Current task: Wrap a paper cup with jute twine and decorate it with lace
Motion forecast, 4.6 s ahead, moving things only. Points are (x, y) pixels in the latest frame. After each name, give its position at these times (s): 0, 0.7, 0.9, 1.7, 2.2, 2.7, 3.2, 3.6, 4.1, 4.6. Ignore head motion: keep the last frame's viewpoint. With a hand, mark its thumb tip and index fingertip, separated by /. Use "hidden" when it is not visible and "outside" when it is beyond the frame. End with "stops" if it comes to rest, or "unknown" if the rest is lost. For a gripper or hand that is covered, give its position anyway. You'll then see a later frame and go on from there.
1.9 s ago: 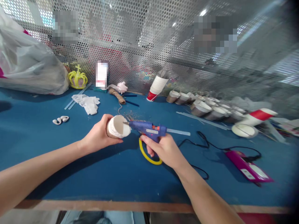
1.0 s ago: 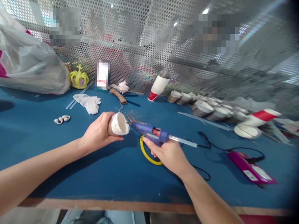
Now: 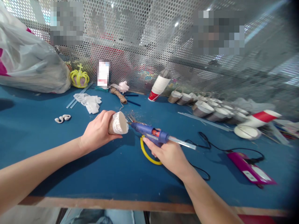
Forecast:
blue hot glue gun: (151, 133) (151, 134) (151, 134) (151, 136) (160, 126) (156, 126) (156, 128) (152, 131) (154, 128) (157, 125)
right hand: (144, 138)/(146, 142) (143, 140)/(147, 145) (143, 140)/(147, 145) (144, 142)/(147, 147) (154, 130)/(149, 135) (152, 131)/(147, 134) (146, 132)/(142, 133) (142, 135)/(148, 149) (144, 134)/(150, 147) (151, 129)/(147, 135)

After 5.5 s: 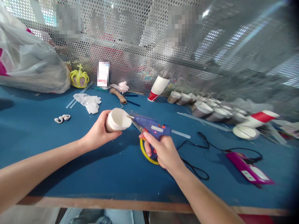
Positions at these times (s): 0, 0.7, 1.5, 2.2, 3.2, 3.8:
left hand: (121, 132)/(114, 114) (118, 133)/(117, 117) (123, 136)/(123, 120) (126, 137)/(120, 118) (121, 133)/(115, 115) (120, 132)/(114, 115)
right hand: (143, 131)/(141, 137) (144, 133)/(147, 143) (154, 129)/(148, 132) (144, 132)/(140, 135) (148, 131)/(149, 138) (146, 135)/(152, 145)

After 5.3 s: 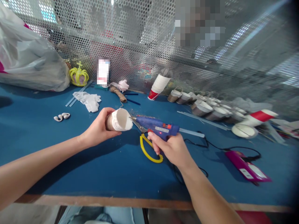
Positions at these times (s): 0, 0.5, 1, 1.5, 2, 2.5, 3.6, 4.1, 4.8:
blue hot glue gun: (158, 127) (156, 127) (158, 128) (160, 124) (155, 126) (160, 126) (155, 130) (153, 130) (160, 123)
left hand: (120, 132)/(115, 113) (120, 132)/(116, 114) (120, 132)/(116, 113) (125, 133)/(128, 119) (126, 134)/(124, 117) (121, 130)/(113, 113) (120, 131)/(115, 110) (121, 132)/(117, 110) (123, 131)/(117, 115)
right hand: (148, 132)/(152, 143) (148, 134)/(158, 150) (149, 134)/(157, 147) (155, 127)/(149, 133) (147, 130)/(143, 134) (148, 131)/(148, 140) (145, 134)/(149, 144) (145, 135)/(153, 148) (151, 127)/(148, 133)

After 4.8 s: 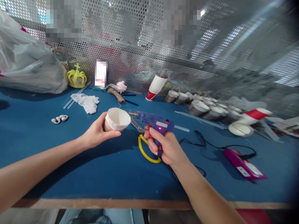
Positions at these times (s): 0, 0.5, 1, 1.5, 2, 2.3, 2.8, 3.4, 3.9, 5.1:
blue hot glue gun: (156, 123) (152, 126) (152, 127) (155, 124) (149, 125) (150, 126) (147, 129) (152, 126) (154, 122) (153, 125)
right hand: (148, 128)/(145, 134) (143, 132)/(147, 144) (143, 132)/(148, 145) (150, 127)/(145, 130) (146, 128)/(141, 130) (143, 130)/(140, 132) (140, 134)/(142, 145) (143, 131)/(143, 140) (149, 127)/(145, 130) (144, 131)/(143, 137)

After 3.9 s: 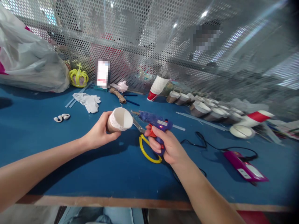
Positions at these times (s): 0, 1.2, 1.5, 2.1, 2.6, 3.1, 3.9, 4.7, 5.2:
blue hot glue gun: (156, 123) (155, 125) (152, 128) (155, 128) (154, 130) (153, 130) (156, 127) (159, 126) (156, 125)
right hand: (152, 127)/(146, 130) (146, 131)/(145, 137) (144, 133)/(144, 141) (146, 132)/(152, 144) (145, 134)/(153, 147) (146, 134)/(153, 147) (148, 132)/(147, 139) (151, 131)/(151, 139) (152, 130)/(148, 133)

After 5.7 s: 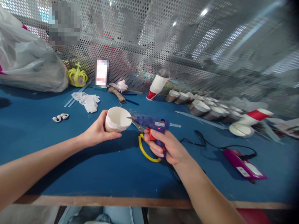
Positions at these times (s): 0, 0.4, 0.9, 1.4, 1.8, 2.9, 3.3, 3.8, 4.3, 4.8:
twine-wrapped paper cup with lace trim: (118, 120) (119, 123) (119, 126) (118, 126) (118, 124) (119, 129) (119, 124) (117, 124) (119, 125) (117, 123)
blue hot glue gun: (153, 124) (157, 124) (156, 127) (156, 127) (154, 130) (156, 129) (156, 129) (157, 126) (154, 128) (150, 130)
left hand: (121, 134)/(115, 114) (120, 137)/(116, 118) (119, 139)/(116, 120) (119, 137)/(116, 119) (119, 134)/(118, 114) (120, 145)/(121, 122) (118, 137)/(119, 116) (117, 136)/(113, 116) (118, 135)/(118, 117) (118, 133)/(117, 113)
right hand: (150, 130)/(145, 132) (149, 130)/(148, 137) (148, 134)/(150, 140) (148, 134)/(150, 140) (147, 137)/(149, 144) (148, 135)/(149, 141) (147, 135)/(149, 142) (148, 134)/(148, 140) (147, 134)/(148, 141) (144, 137)/(147, 144)

